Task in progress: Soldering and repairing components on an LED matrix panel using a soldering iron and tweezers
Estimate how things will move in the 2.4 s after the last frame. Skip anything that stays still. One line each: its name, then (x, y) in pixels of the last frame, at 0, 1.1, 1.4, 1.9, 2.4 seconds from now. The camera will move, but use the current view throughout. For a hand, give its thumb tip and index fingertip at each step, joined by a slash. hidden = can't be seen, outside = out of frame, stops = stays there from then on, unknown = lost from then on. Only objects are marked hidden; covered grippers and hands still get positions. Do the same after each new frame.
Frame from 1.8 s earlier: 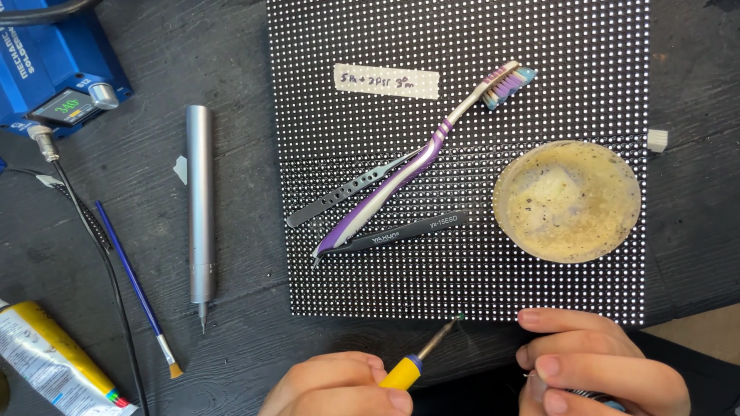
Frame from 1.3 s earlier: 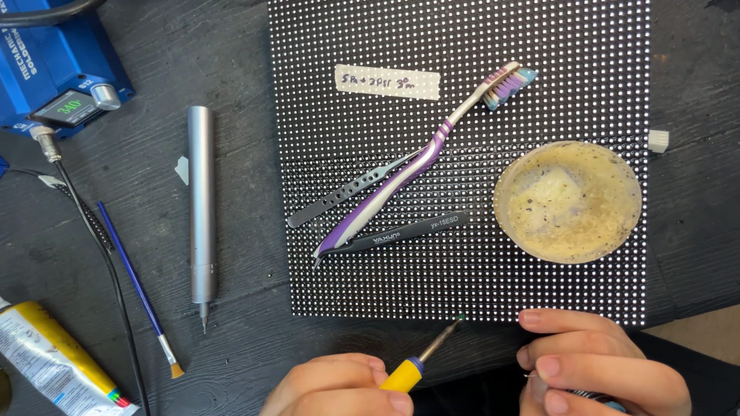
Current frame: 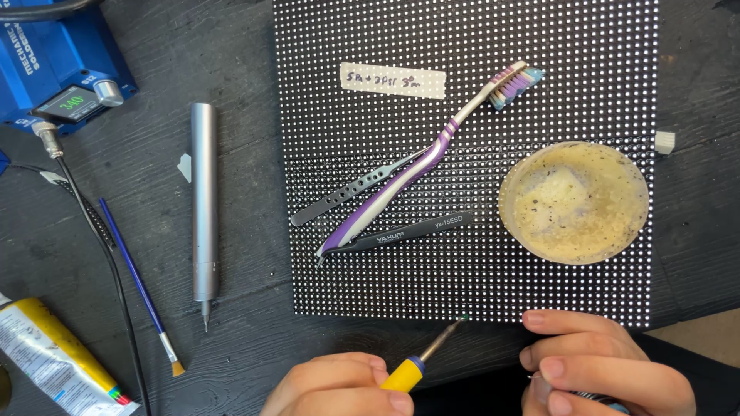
left hand: (391, 415)/(402, 396) outside/(398, 401) (391, 415)/(408, 403) stops
right hand: (561, 389)/(548, 378) (558, 389)/(547, 379) (556, 388)/(549, 384) (546, 379)/(548, 385) (548, 385)/(548, 386)

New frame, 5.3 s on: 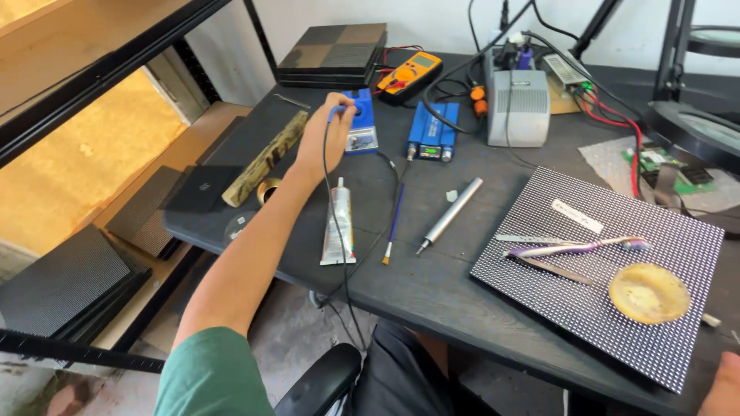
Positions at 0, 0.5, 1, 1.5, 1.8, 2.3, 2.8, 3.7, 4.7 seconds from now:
yellow and blue soldering iron: (345, 109) (356, 120) stops
black tweezers: (553, 269) (553, 269) (553, 269) (553, 269) (553, 269) (553, 269) (527, 256) (546, 277) (552, 277)
left hand: (352, 108)/(350, 110) (348, 133)/(358, 112) (534, 260)/(538, 243) (550, 262)/(563, 246) (550, 261)/(563, 245) (557, 257)/(561, 252) (546, 238)/(543, 233) (560, 273)/(564, 274) (545, 274)/(552, 271)

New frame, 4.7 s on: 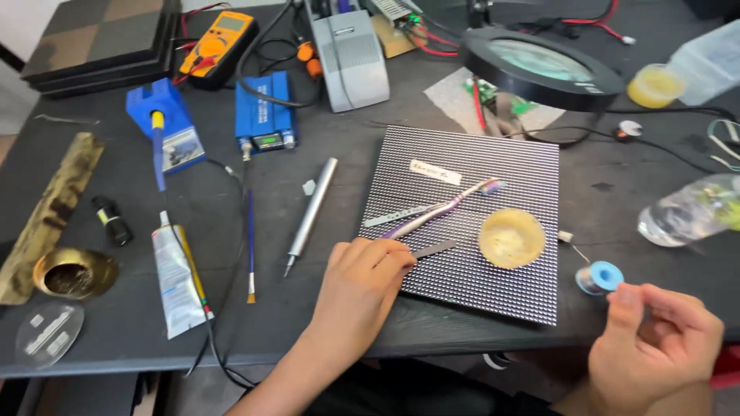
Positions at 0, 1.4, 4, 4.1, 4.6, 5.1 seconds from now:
left hand: (407, 268)/(410, 265) (445, 273)/(440, 267) (340, 253)/(336, 257) (391, 295)/(387, 299) (454, 323)/(448, 321) (451, 307)/(444, 303)
right hand: (632, 284)/(654, 296) (603, 303)/(606, 301) (471, 343)/(460, 342) (461, 338)/(451, 324) (469, 330)/(457, 322) (465, 334)/(461, 331)

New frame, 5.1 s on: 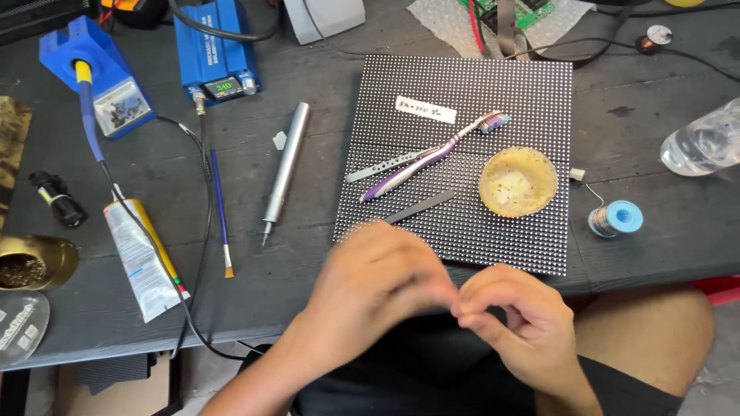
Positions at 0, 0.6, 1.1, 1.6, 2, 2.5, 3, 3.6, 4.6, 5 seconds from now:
black tweezers: (416, 208) (411, 219) (382, 275) (370, 277) (392, 299) (392, 289) (397, 296) (398, 300) (391, 292) (394, 298)
left hand: (452, 292)/(442, 287) (399, 223)/(392, 182) (389, 247)/(381, 236) (368, 239)/(396, 244) (416, 260)/(410, 246) (414, 251)/(417, 239) (414, 254)/(422, 246) (415, 259)/(423, 249) (408, 251)/(413, 247) (412, 257)/(416, 250)
right hand: (469, 317)/(464, 312) (471, 276)/(470, 274) (463, 272)/(496, 243) (459, 270)/(502, 236) (460, 268)/(509, 232) (465, 269)/(512, 230) (463, 269)/(509, 230) (461, 271)/(508, 235) (461, 274)/(501, 244) (458, 277)/(500, 244)

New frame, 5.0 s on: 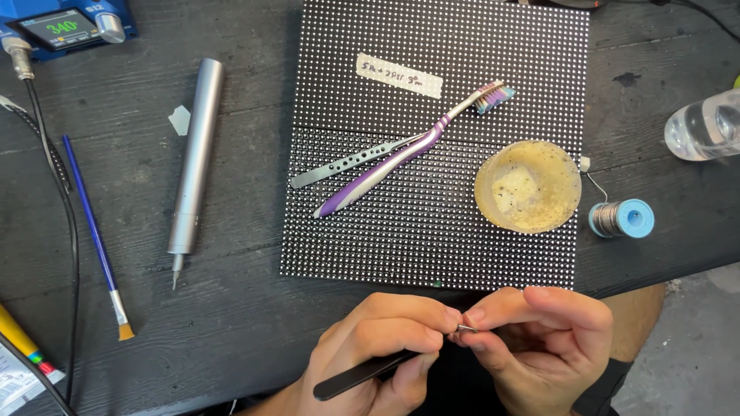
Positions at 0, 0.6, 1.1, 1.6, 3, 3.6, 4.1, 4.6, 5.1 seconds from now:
black tweezers: (385, 363) (374, 370) (373, 380) (375, 381) (378, 385) (380, 386) (375, 382) (378, 379) (381, 379)
left hand: (431, 355)/(436, 342) (422, 356)/(428, 346) (413, 368)/(428, 349) (414, 369)/(428, 350) (415, 366)/(431, 353) stops
right hand: (478, 339)/(539, 296) (480, 336)/(540, 296) (478, 340)/(536, 295) (478, 342)/(536, 298) (467, 340)/(532, 299) (466, 341)/(527, 301) (467, 341)/(527, 302) (460, 339)/(523, 302) (458, 339)/(524, 305)

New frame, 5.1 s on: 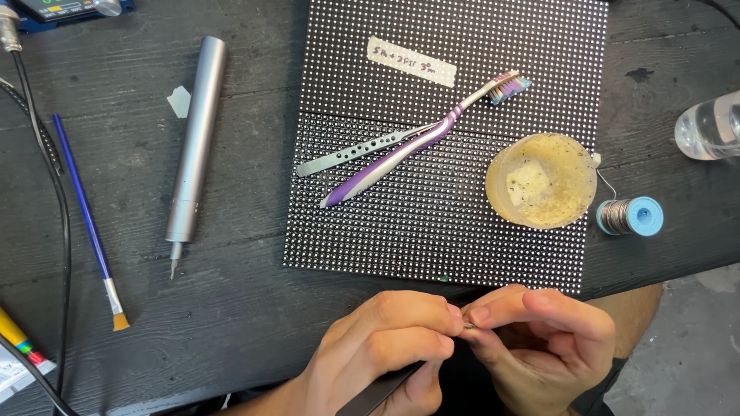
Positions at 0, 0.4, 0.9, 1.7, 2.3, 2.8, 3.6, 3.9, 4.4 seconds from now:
black tweezers: (394, 380) (393, 381) (405, 392) (422, 408) (423, 414) (419, 398) stops
left hand: (436, 366)/(449, 345) (436, 368)/(448, 347) (463, 389)/(467, 366) (454, 386)/(457, 361) (456, 389)/(454, 360) (452, 375)/(455, 357) stops
right hand: (467, 337)/(538, 303) (469, 359)/(539, 292) (482, 341)/(521, 298) (483, 333)/(527, 302) (490, 336)/(541, 321) (481, 337)/(541, 305) (478, 338)/(538, 301) stops

